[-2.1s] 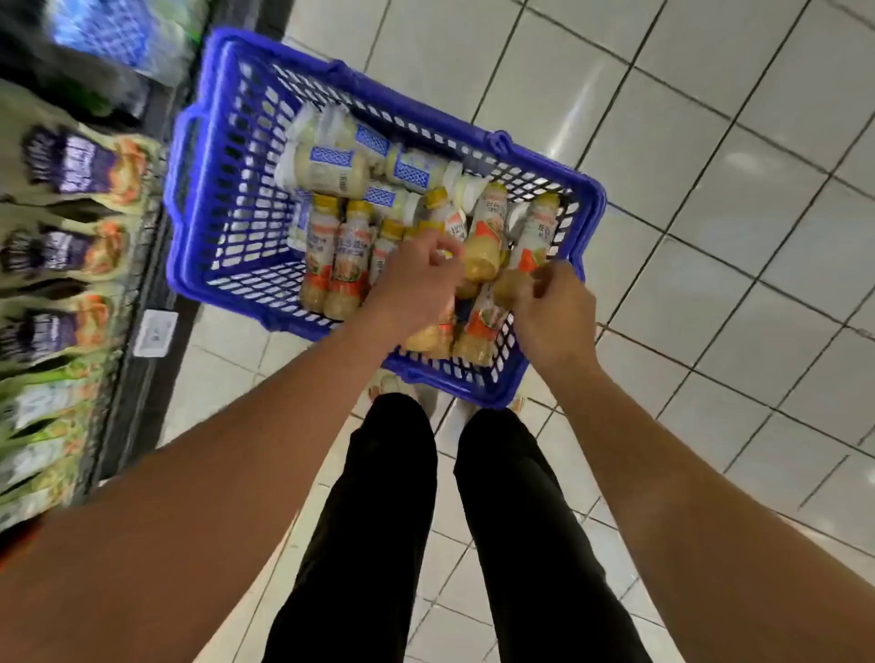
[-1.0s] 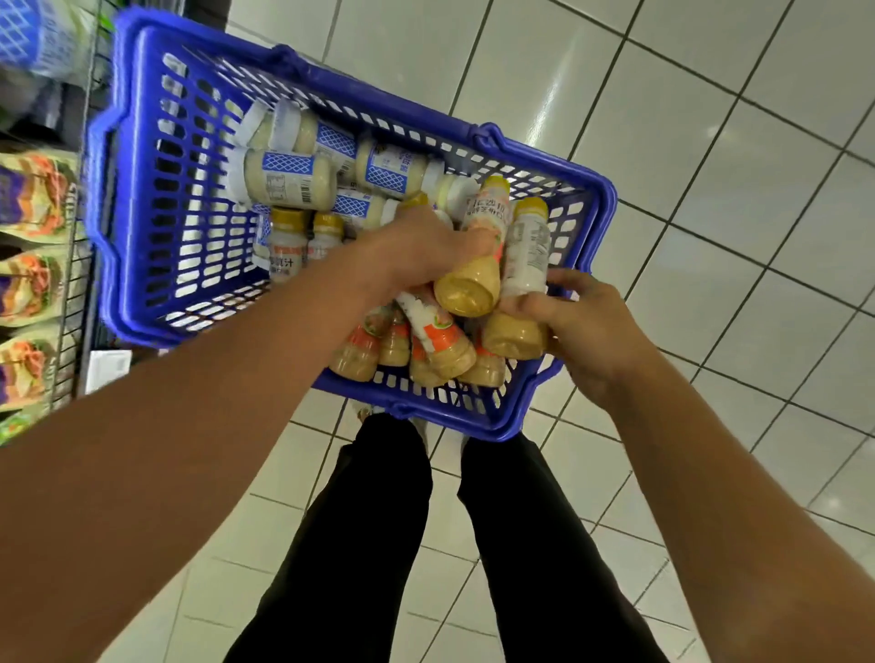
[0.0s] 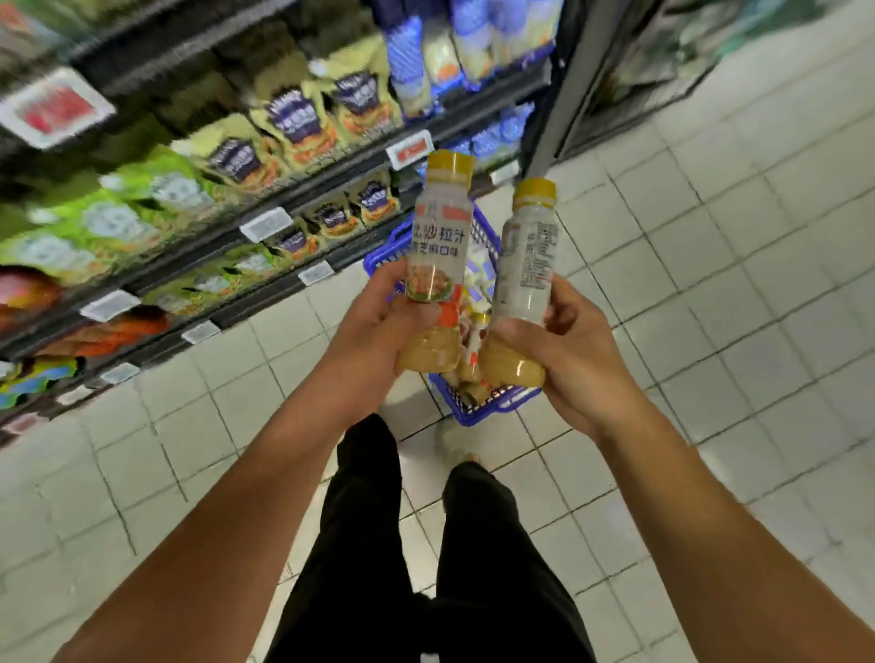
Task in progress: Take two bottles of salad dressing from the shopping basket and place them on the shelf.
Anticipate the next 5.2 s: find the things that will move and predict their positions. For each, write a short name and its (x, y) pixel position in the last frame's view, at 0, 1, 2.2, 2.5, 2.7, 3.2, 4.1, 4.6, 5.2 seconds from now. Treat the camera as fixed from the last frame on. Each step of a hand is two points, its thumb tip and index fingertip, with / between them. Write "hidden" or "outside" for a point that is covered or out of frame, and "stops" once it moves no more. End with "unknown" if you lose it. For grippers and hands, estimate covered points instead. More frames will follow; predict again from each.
yellow-capped salad dressing bottle: (439, 262) outside hidden hidden hidden hidden hidden hidden hidden
yellow-capped salad dressing bottle: (524, 283) outside hidden hidden hidden hidden hidden hidden hidden
left hand: (437, 312)/(440, 274) outside outside unknown
right hand: (491, 326)/(501, 272) outside unknown

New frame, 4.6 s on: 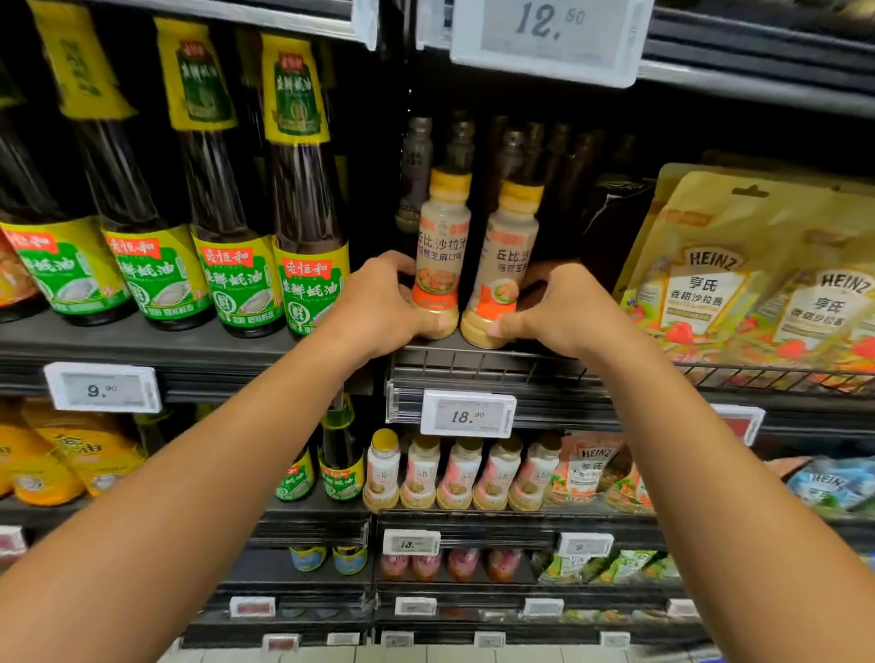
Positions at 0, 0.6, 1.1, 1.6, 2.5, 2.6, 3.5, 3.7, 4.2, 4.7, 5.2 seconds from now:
yellow-capped salad dressing bottle: (440, 253) (427, 213) (422, 200) (416, 215) stops
yellow-capped salad dressing bottle: (503, 264) (475, 219) (468, 208) (464, 222) stops
left hand: (454, 325)/(423, 266) (436, 261)/(394, 217) (444, 247)/(400, 219) (468, 276)/(460, 248) outside outside outside outside outside outside outside
right hand: (482, 330)/(503, 291) (465, 281)/(468, 257) (456, 265)/(466, 237) (493, 251)/(500, 248) outside outside outside outside outside outside outside

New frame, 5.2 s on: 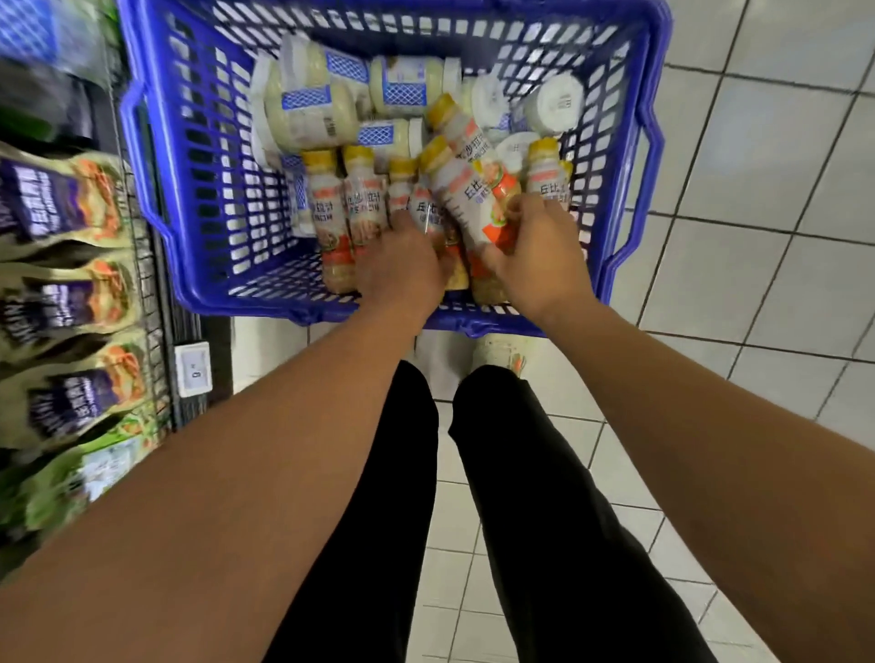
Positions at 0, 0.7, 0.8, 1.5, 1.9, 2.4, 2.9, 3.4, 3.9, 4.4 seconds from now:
yellow-capped salad dressing bottle: (425, 223) (420, 180) (414, 134) hidden hidden hidden hidden hidden hidden hidden
yellow-capped salad dressing bottle: (469, 202) (527, 186) (561, 151) hidden hidden hidden hidden hidden hidden hidden
left hand: (448, 250)/(402, 223) (454, 195)/(439, 173) (468, 152)/(452, 132) unknown
right hand: (480, 244)/(511, 205) (480, 245)/(533, 216) (499, 219)/(554, 186) unknown

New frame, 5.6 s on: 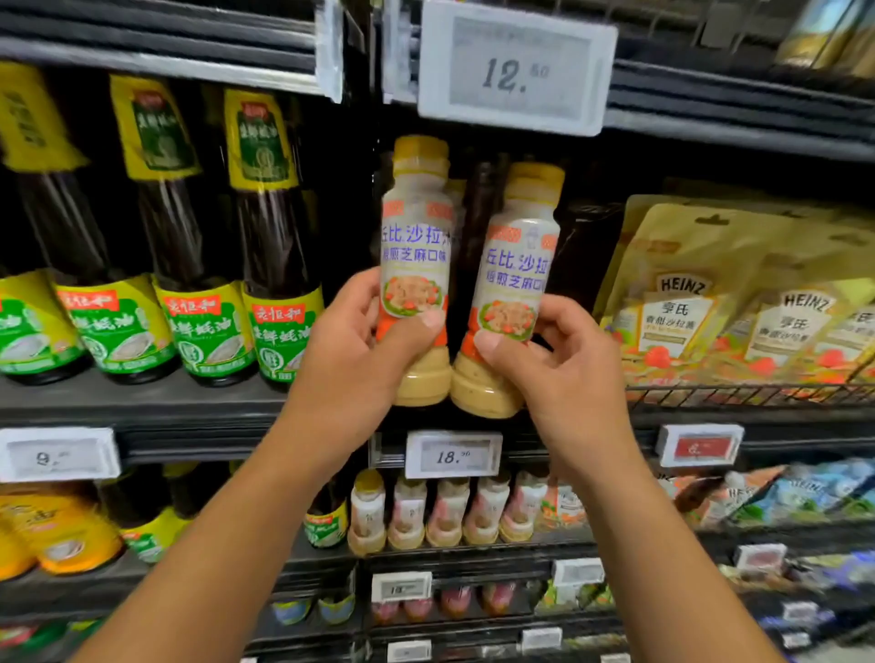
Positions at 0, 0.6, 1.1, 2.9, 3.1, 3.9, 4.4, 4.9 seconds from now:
yellow-capped salad dressing bottle: (416, 269) (423, 286) (430, 291) (476, 258) (476, 259) (488, 251) stops
yellow-capped salad dressing bottle: (510, 290) (482, 286) (487, 296) (523, 263) (524, 262) (533, 254) stops
left hand: (433, 315)/(424, 275) (443, 329)/(422, 270) (446, 338)/(428, 280) (475, 316)/(452, 297) (464, 334)/(470, 306) (472, 334)/(479, 308) (478, 322)/(480, 294) (473, 323)/(480, 293)
right hand: (482, 340)/(501, 307) (462, 327)/(473, 302) (466, 335)/(480, 306) (501, 302)/(518, 289) (498, 317)/(514, 326) (490, 325)/(502, 314) unknown

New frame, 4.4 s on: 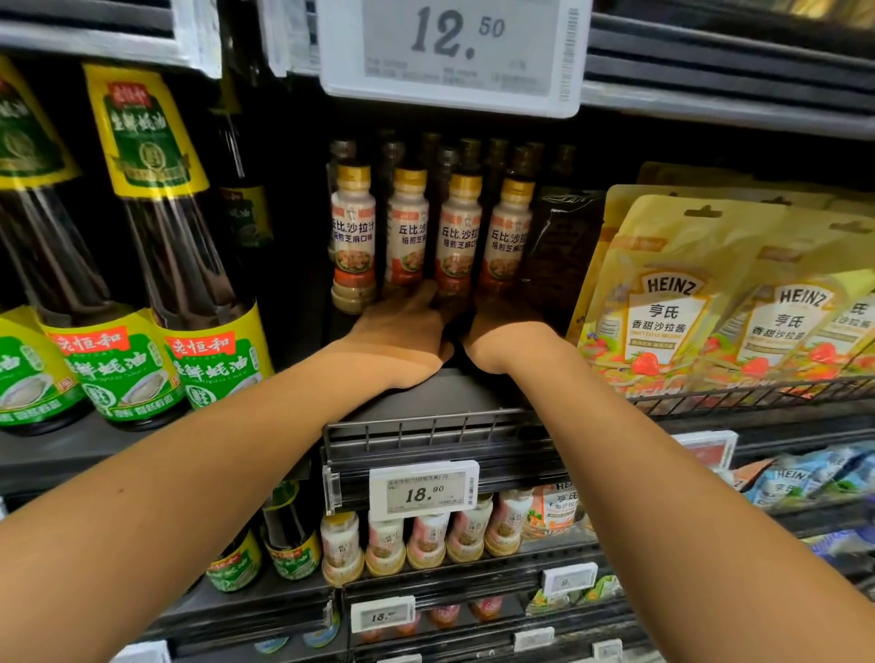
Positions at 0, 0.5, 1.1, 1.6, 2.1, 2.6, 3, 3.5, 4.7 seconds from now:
left hand: (448, 331)/(450, 298) (444, 333)/(450, 297) (552, 493)/(578, 478) outside outside outside outside outside outside

